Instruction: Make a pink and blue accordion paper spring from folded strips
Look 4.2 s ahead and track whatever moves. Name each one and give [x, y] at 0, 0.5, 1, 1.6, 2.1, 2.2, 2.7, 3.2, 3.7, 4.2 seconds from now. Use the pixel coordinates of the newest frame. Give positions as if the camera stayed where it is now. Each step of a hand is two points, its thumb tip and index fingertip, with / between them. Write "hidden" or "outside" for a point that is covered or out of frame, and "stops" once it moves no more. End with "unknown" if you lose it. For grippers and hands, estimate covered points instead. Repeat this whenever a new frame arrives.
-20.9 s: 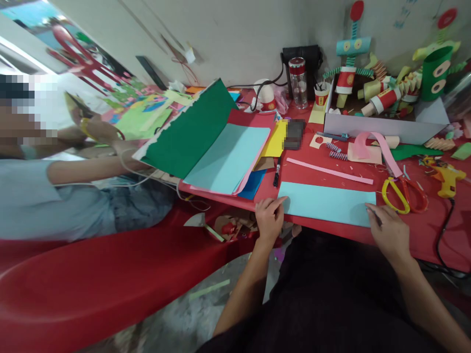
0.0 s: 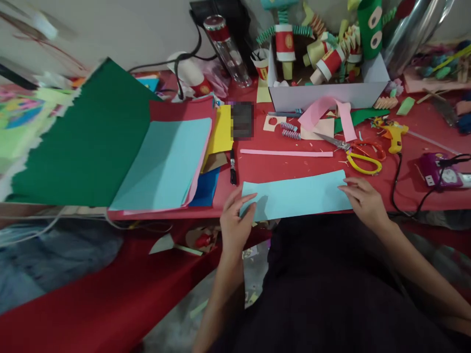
light blue paper sheet: [296, 196] [298, 195] [298, 192] [302, 186] stops
left hand: [254, 202]/[255, 195] [286, 216]/[291, 202] [279, 206]/[288, 203] [276, 193]/[271, 188] [275, 190]/[269, 195] [276, 191]/[270, 194] [275, 188]/[267, 190] [274, 188]/[264, 187] [274, 192]/[283, 188] [291, 211]/[291, 188]
right hand: [347, 191]/[337, 190] [327, 214]/[327, 194] [323, 200]/[318, 201] [328, 186]/[328, 185] [325, 186]/[333, 191] [325, 188]/[334, 191] [324, 186]/[336, 189] [323, 183]/[333, 176] [321, 202]/[311, 189] [311, 212]/[304, 191]

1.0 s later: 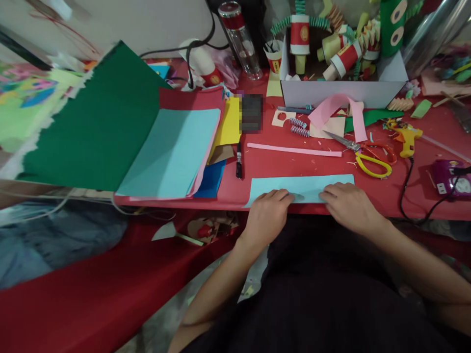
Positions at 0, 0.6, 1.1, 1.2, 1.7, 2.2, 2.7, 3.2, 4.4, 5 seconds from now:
light blue paper sheet: [303, 190] [307, 185] [307, 186] [307, 186] [306, 185] [304, 185] [303, 184] [306, 186] [305, 185] [287, 136]
left hand: [284, 203]/[293, 200] [282, 190]/[276, 184] [281, 187]/[274, 191] [281, 187]/[274, 190] [280, 185]/[271, 186] [280, 185]/[269, 183] [280, 189]/[289, 185] [295, 209]/[297, 185] [277, 185]/[278, 179] [303, 166]/[297, 163]
right hand: [329, 200]/[323, 201] [334, 186]/[334, 185] [332, 187]/[339, 192] [331, 188]/[340, 192] [331, 186]/[342, 190] [330, 182]/[340, 176] [327, 202]/[317, 188] [315, 211]/[310, 189] [346, 201]/[347, 186] [309, 184]/[308, 178]

